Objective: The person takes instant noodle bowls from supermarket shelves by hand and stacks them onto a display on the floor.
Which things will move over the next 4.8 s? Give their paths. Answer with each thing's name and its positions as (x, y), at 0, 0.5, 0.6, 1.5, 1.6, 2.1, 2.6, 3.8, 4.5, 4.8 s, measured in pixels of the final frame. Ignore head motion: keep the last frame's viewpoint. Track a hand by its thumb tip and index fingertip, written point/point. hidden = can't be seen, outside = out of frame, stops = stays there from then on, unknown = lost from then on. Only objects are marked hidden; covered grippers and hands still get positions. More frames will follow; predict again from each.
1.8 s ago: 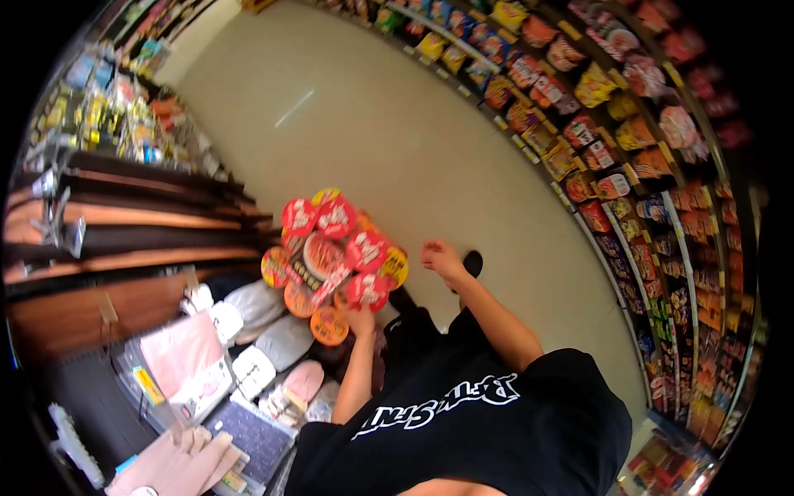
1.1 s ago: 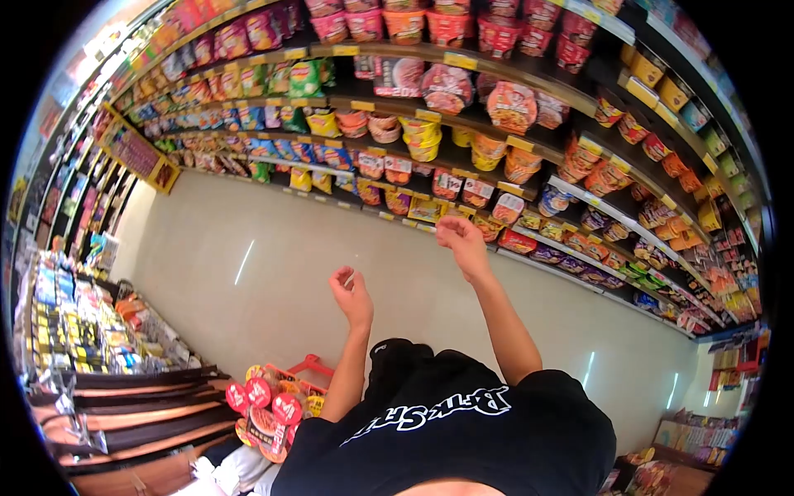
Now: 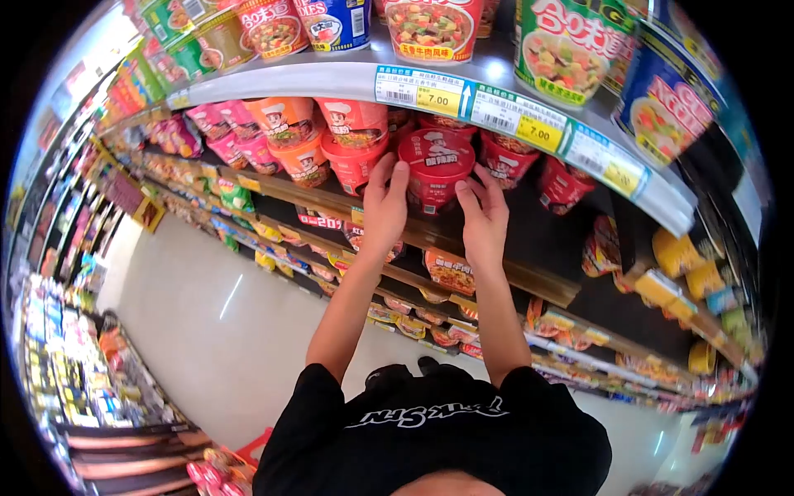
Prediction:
red hot-and-sour noodle cup: (434, 166) (393, 221) (332, 302) outside outside outside outside outside stops
left hand: (404, 164)/(400, 153) (368, 277)/(330, 243) (314, 383)/(267, 359) outside outside outside outside outside outside (239, 489)/(233, 482)
right hand: (462, 185)/(473, 169) (455, 253)/(455, 227) (396, 336)/(392, 306) outside outside outside outside outside outside (245, 494)/(243, 480)

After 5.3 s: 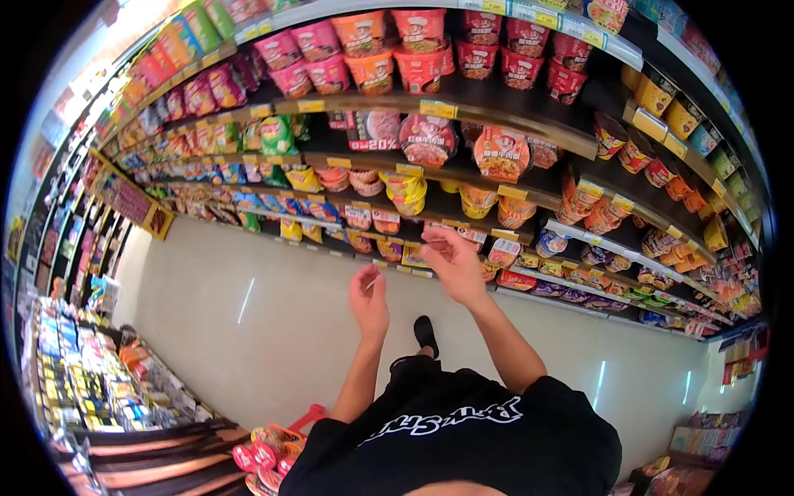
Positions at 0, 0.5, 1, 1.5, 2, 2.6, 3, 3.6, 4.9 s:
coral tomato noodle cup: (419, 30) (419, 30) (418, 24) (393, 66) (264, 420) outside outside outside outside
left hand: (381, 280)/(372, 269) (427, 77)/(410, 60) (428, 25)/(398, 11) (392, 81)/(362, 84) (297, 454)/(255, 466) outside outside outside outside
right hand: (424, 252)/(426, 234) (456, 84)/(462, 73) (435, 16)/(437, 8) (426, 89)/(429, 53) (306, 421)/(294, 402) outside outside outside (270, 484)/(266, 473)

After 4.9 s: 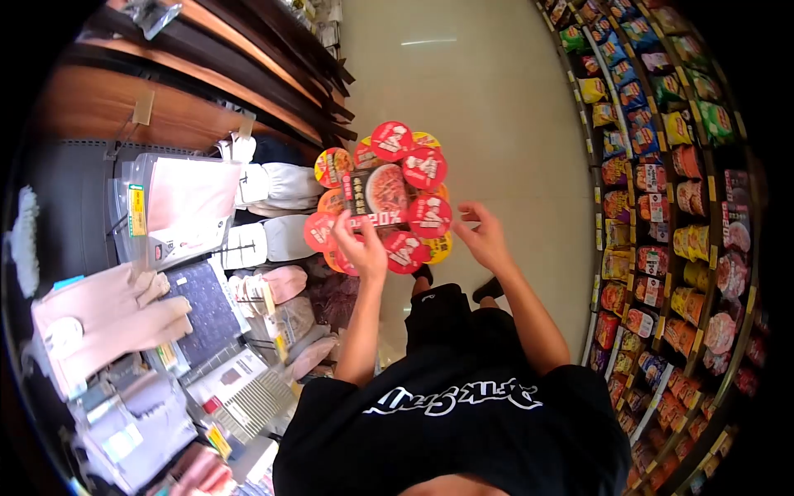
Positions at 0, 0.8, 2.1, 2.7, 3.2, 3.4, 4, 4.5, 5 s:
coral tomato noodle cup: hidden hidden hidden (747, 249) (564, 207) (441, 165) (299, 171) (313, 183) (320, 189)
left hand: (364, 218)/(348, 213) (698, 272)/(701, 258) unknown
right hand: (454, 225)/(460, 208) (715, 299)/(719, 294) unknown

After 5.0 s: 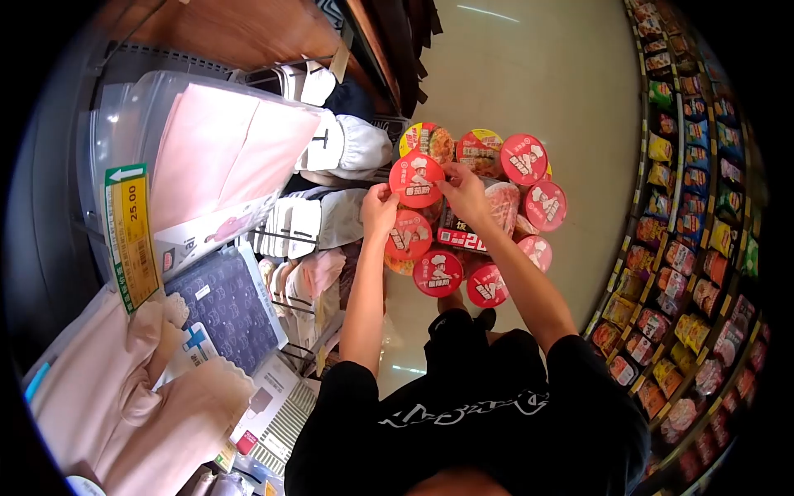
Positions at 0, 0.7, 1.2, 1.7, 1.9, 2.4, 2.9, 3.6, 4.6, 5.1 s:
orange noodle cup: hidden hidden hidden hidden hidden hidden hidden hidden (471, 118) (461, 144)
left hand: (395, 192)/(392, 186) (411, 194)/(393, 183) (660, 341)/(663, 325) (713, 383)/(720, 373) (733, 389)/(740, 382) unknown
right hand: (439, 183)/(447, 167) (536, 252)/(540, 230) (680, 363)/(685, 351) (706, 407)/(709, 405) (723, 415)/(725, 415) unknown

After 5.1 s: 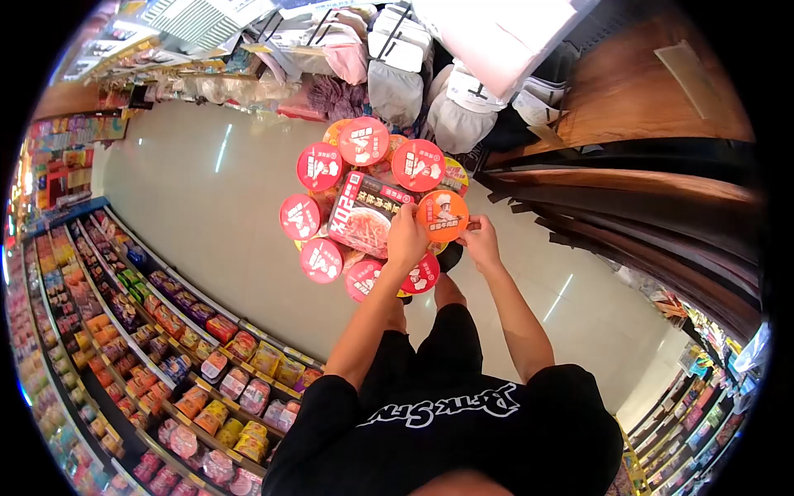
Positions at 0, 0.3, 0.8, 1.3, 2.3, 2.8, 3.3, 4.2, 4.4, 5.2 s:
wide noodle bowl with multicolored lid: (309, 465) (309, 465) (309, 465) (309, 465) (309, 465) (309, 465) (309, 465) (309, 468) (310, 461) (306, 368)
left hand: (418, 219)/(416, 207) (416, 219)/(412, 207) (410, 233)/(405, 221) (383, 352)/(371, 345) (367, 482)/(364, 481) (331, 469)/(331, 468) (309, 470)/(313, 465) (315, 471)/(314, 465) (317, 467)/(317, 461) (288, 397)/(287, 387)
right hand: (459, 229)/(466, 219) (457, 228)/(463, 219) (454, 229)/(465, 215) (444, 269)/(456, 240) (350, 466)/(329, 456) (321, 461)/(307, 449) (289, 470)/(286, 464) (301, 474)/(299, 465) (301, 464)/(300, 456) (323, 375)/(331, 367)

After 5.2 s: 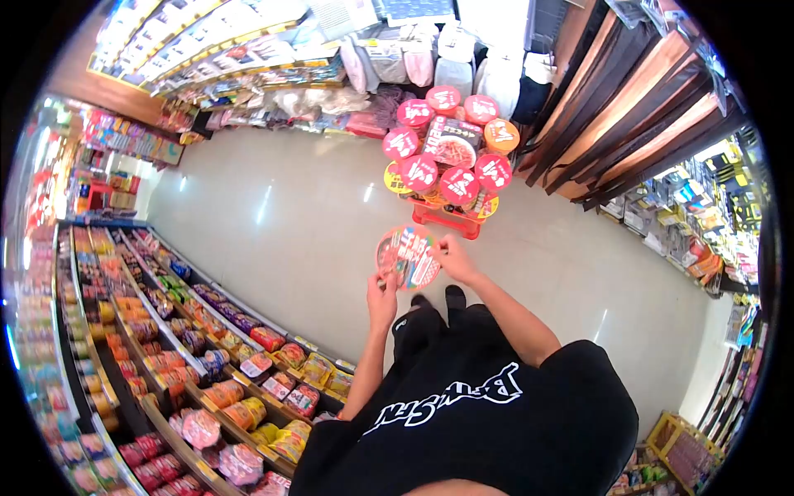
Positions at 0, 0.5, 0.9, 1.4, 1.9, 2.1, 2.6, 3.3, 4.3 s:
wide noodle bowl with multicolored lid: (408, 255) (451, 146) (456, 136) stops
left hand: (392, 274)/(388, 274) (431, 144)/(426, 148) (438, 133)/(431, 137) (439, 132)/(430, 135) stops
right hand: (429, 252)/(436, 250) (475, 149)/(478, 150) (479, 136)/(479, 139) (478, 144)/(479, 145) (479, 139)/(480, 132) (479, 138)/(481, 131) (479, 137)/(482, 130) stops

